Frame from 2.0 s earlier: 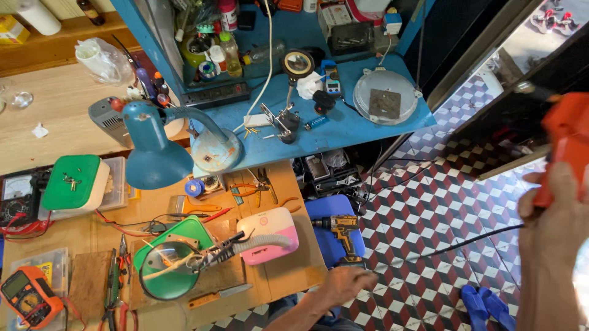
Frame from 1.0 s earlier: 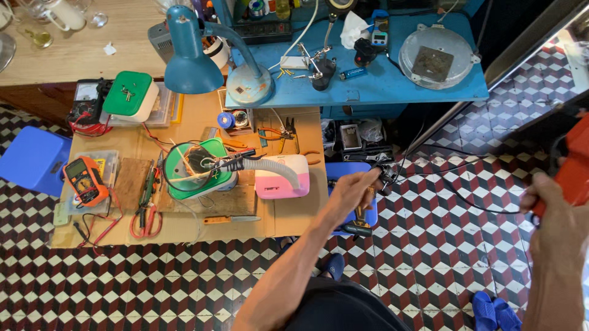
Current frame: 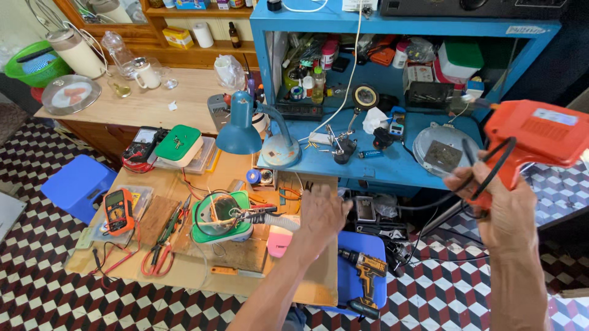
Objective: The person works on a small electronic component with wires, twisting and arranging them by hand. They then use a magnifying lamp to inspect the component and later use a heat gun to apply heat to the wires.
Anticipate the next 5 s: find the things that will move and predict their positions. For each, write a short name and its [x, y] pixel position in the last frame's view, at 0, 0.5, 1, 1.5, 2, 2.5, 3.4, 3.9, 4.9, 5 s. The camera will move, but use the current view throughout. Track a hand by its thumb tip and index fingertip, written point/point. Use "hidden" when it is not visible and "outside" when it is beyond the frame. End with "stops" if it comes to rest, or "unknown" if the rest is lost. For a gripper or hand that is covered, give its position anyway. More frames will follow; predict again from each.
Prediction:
red soldering gun: [534, 136] [408, 143] [352, 168] [338, 159] [350, 176] [410, 213] [322, 200] [316, 217] [277, 198] [277, 199]
blue solder wire spool: [253, 176] [253, 176] [253, 176] [253, 176] [253, 176] [253, 176] [253, 176] [248, 174] [149, 225] [156, 223]
left hand: [350, 203]/[338, 206] [306, 86]/[306, 83] [301, 97]/[305, 95] [302, 99]/[302, 98] [303, 103]/[306, 102] [304, 108]/[307, 104] [182, 178]/[187, 184] [249, 184]/[249, 168] [147, 214]/[154, 215] [153, 214]/[158, 215]
right hand: [480, 167]/[481, 156] [376, 164]/[377, 161] [335, 183]/[339, 188] [324, 174]/[328, 177] [333, 187]/[336, 194] [382, 224]/[379, 208] [319, 219]/[315, 210] [315, 235]/[313, 224] [284, 202]/[281, 189] [286, 202]/[281, 189]

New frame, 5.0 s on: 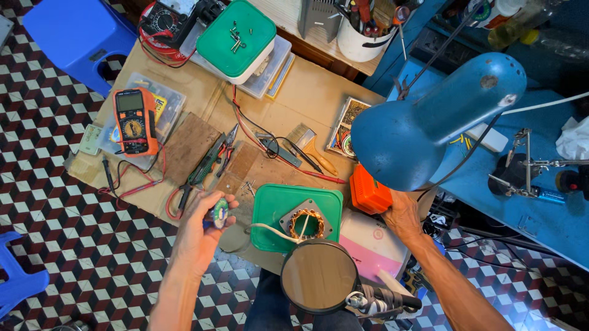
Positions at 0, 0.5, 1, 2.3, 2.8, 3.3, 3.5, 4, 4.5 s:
red soldering gun: [370, 191] [385, 192] [377, 220] [539, 244] [544, 211] outside outside outside [565, 253]
blue solder wire spool: [218, 213] hidden hidden hidden hidden hidden hidden [486, 247] [460, 317]
small white cardboard box with flux and tin: [348, 127] [348, 127] [361, 131] [319, 223] [516, 329] [498, 193] [508, 178] [554, 188] [554, 188]
helping-hands stand with small magnifier: [513, 173] [513, 173] [513, 173] [513, 173] [513, 173] outside outside stops
left hand: [213, 194]/[218, 192] [297, 145]/[291, 153] [344, 135]/[336, 134] [272, 255]/[269, 233] [489, 328]/[456, 321] [476, 194]/[451, 193] [484, 179]/[463, 179] [507, 211]/[501, 231] [462, 291]/[476, 306]
right hand: [381, 200]/[382, 181] [387, 203]/[388, 192] [397, 234]/[398, 218] [508, 245]/[497, 237] [511, 210]/[502, 207] [576, 261]/[564, 254] outside [571, 262]/[556, 268] [526, 253]/[527, 250]

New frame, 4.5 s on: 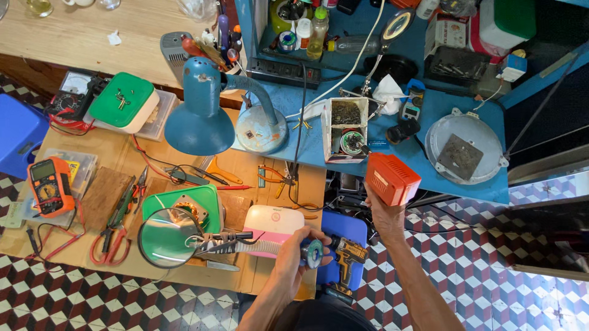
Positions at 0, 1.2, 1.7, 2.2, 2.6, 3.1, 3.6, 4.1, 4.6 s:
red soldering gun: [392, 179] [391, 189] [399, 188] [433, 180] [427, 180] [408, 170] [430, 202] [394, 229] [399, 223]
blue solder wire spool: [313, 252] [309, 256] [312, 258] [328, 272] [320, 273] [324, 282] [314, 261] [328, 267] hidden
left hand: [305, 228]/[320, 238] [301, 233]/[321, 242] [304, 234]/[322, 239] [325, 243]/[343, 245] [319, 245]/[333, 245] [324, 256]/[334, 259] [341, 265]/[337, 243] [344, 279]/[340, 261] [345, 276]/[346, 270]
right hand: [367, 190]/[371, 188] [366, 196]/[368, 192] [373, 195]/[376, 193] [400, 187]/[396, 184] [394, 189]/[395, 187] [380, 182]/[380, 185] [385, 205]/[384, 193] [350, 245]/[348, 233] [358, 239]/[359, 218]

